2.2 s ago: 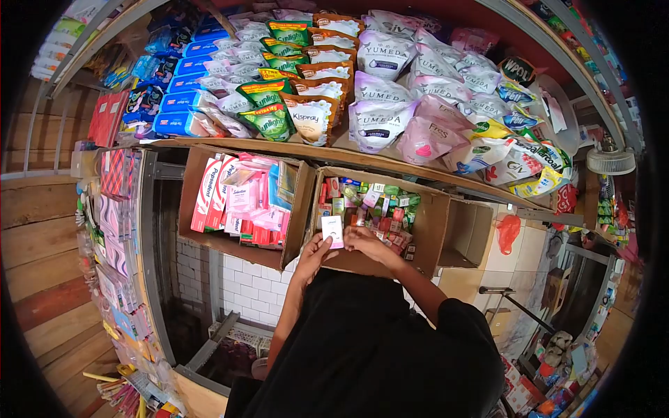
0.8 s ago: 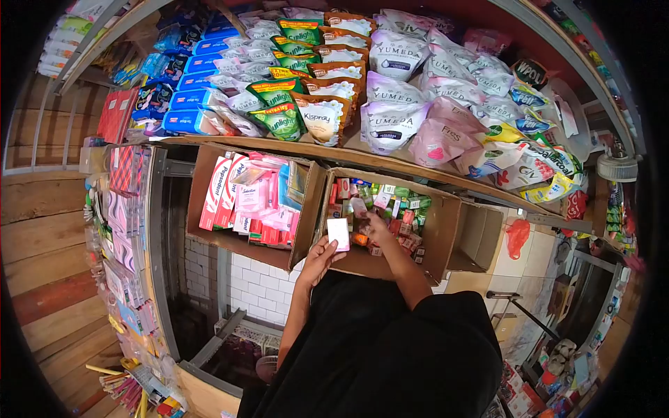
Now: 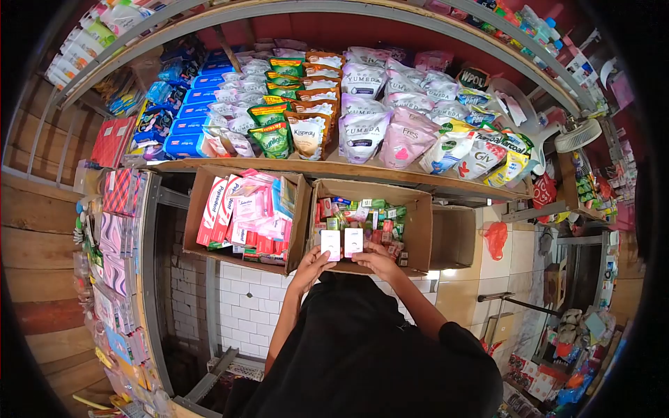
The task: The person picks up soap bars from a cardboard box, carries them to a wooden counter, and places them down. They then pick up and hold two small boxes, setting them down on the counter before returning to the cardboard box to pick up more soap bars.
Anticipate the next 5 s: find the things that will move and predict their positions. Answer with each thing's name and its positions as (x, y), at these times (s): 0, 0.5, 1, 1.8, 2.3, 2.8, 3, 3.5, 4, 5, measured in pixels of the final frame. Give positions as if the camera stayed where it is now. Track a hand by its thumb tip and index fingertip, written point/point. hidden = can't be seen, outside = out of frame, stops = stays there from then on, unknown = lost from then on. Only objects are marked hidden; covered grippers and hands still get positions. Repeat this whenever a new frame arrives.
white and pink soap box: (330, 245) (321, 266) (311, 296) (268, 388) outside outside outside outside outside outside
white and pink soap box: (353, 241) (344, 262) (328, 281) (268, 371) (254, 413) outside outside outside outside outside
left hand: (327, 253)/(331, 246) (320, 277)/(322, 266) (315, 309)/(312, 296) (276, 397)/(269, 388) outside outside outside outside outside outside
right hand: (356, 256)/(355, 248) (348, 280)/(346, 270) (338, 296)/(332, 286) (282, 380)/(274, 374) (260, 417)/(256, 414) outside outside outside outside outside

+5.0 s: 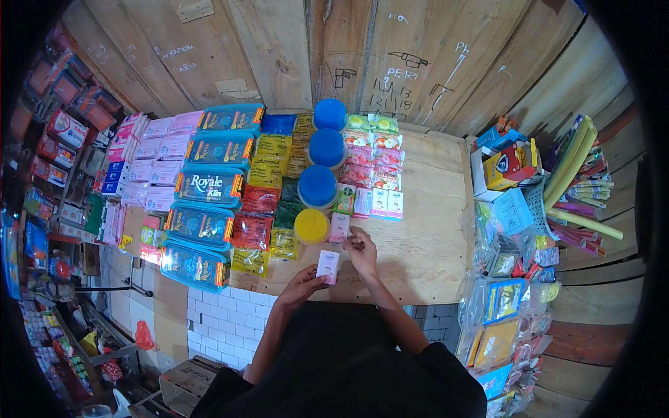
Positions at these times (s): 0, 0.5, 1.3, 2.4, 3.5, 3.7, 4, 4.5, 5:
white and pink soap box: (327, 266) (351, 261) (356, 232) (355, 231) (355, 231) (355, 231) (355, 231) hidden hidden
left hand: (326, 277)/(330, 268) (349, 271)/(353, 264) (353, 260)/(350, 249) (349, 293)/(353, 297) (343, 309)/(344, 315) (343, 313)/(346, 315) (334, 323)/(336, 321) (290, 353)/(293, 348) (309, 400)/(311, 395)
right hand: (344, 240)/(349, 231) (354, 264)/(356, 255) (358, 233)/(366, 225) (355, 282)/(357, 291) (330, 341)/(323, 344) (307, 351)/(304, 354) (273, 366)/(269, 366) (245, 367)/(241, 364) (243, 389)/(238, 383)

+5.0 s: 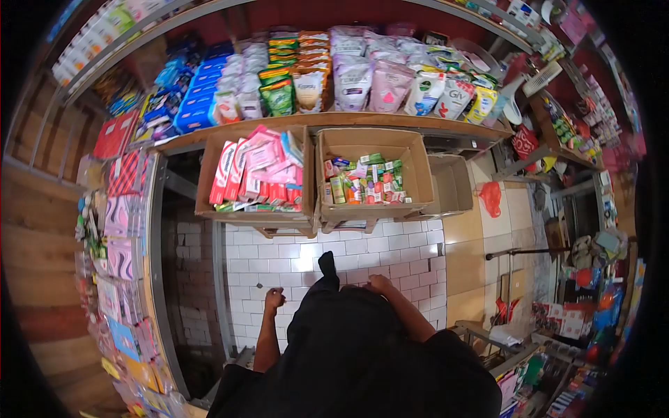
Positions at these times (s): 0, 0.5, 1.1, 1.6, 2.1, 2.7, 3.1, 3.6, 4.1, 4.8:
white and pink soap box: hidden (358, 171) (358, 171) (358, 171) (358, 171) (358, 171) (357, 172) (361, 169) (346, 161) (345, 163)
left hand: (282, 288)/(283, 290) (317, 262)/(314, 265) (346, 221)/(337, 233) (364, 169)/(360, 176) (347, 167)/(344, 166) (347, 176)/(345, 176) (347, 177)/(345, 177) (344, 176)/(341, 178) (348, 163)/(347, 170) (346, 166)/(345, 173)
right hand: (362, 287)/(369, 285) (371, 259)/(378, 263) (387, 214)/(397, 220) (386, 188)/(396, 193) (365, 178)/(368, 183) (360, 168)/(358, 169) (357, 174)/(355, 175) (364, 174)/(364, 178) (355, 172)/(355, 174) (370, 178)/(372, 171)

